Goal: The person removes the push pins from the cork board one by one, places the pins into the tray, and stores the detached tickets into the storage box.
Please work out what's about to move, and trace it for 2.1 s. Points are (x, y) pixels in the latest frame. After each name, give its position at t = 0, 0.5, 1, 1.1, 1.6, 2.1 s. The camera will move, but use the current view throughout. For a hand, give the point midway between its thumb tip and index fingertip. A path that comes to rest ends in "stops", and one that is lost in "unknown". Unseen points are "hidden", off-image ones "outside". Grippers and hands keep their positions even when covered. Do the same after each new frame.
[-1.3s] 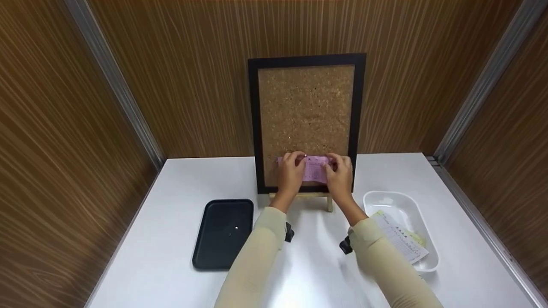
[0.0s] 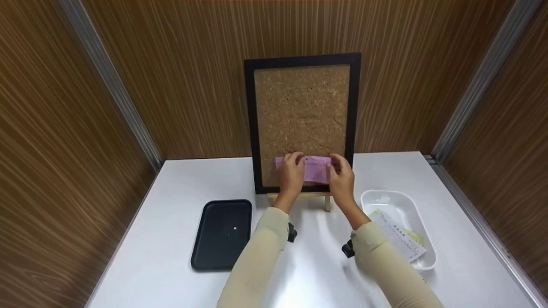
pink paper ticket: (305, 169) (306, 169) (305, 169) (305, 170) (307, 171) (315, 173)
small metal push pin: (305, 157) (305, 157) (304, 157) (304, 158) (302, 161) (291, 171)
left hand: (308, 154) (309, 155) (309, 156) (309, 156) (306, 160) (296, 169)
right hand: (334, 157) (333, 157) (333, 157) (333, 157) (336, 159) (346, 162)

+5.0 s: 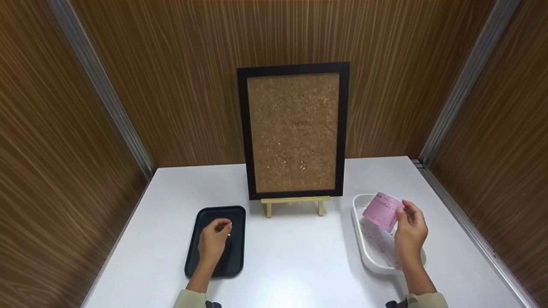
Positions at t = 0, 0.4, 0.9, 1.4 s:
pink paper ticket: (384, 211) (384, 221) (385, 225) (381, 230)
small metal push pin: (230, 224) (230, 227) (227, 231) (225, 235)
right hand: (407, 202) (413, 212) (415, 218) (412, 225)

